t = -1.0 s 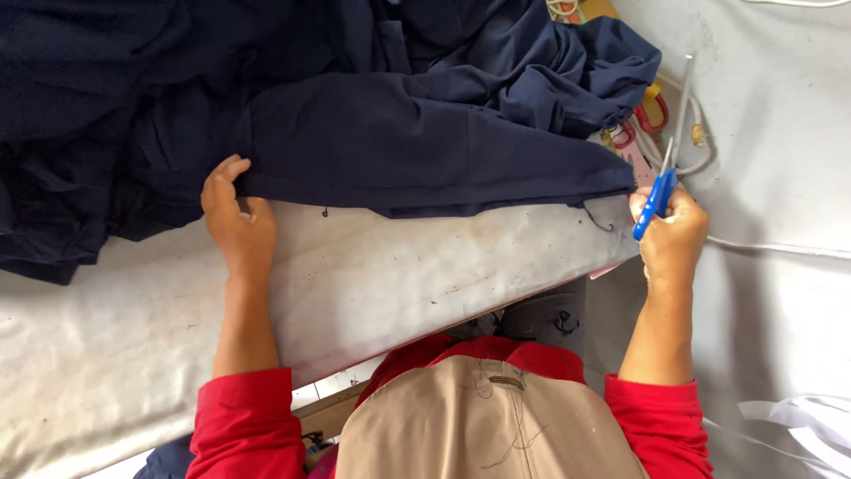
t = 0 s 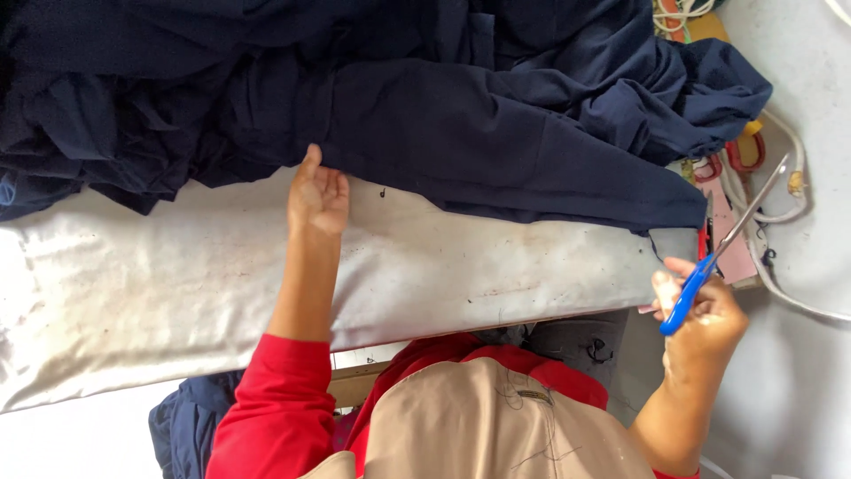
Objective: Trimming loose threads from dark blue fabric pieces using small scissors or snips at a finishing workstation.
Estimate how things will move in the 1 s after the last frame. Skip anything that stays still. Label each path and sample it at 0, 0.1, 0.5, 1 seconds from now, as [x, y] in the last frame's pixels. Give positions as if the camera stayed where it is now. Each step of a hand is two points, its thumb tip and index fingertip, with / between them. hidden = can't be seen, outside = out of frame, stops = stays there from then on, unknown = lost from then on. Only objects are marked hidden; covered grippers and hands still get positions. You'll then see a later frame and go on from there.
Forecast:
blue-handled scissors: [706, 265] [708, 270] [700, 298] [611, 321]
dark blue tapered fabric piece: [503, 146] [505, 147] [540, 166] [542, 168]
left hand: [315, 148]/[320, 157] [362, 156]/[363, 164] [532, 258]/[533, 245] [491, 209]/[479, 198]
right hand: [660, 273]/[670, 264] [658, 281]/[669, 272] [657, 320]/[673, 303] [643, 369]/[649, 348]

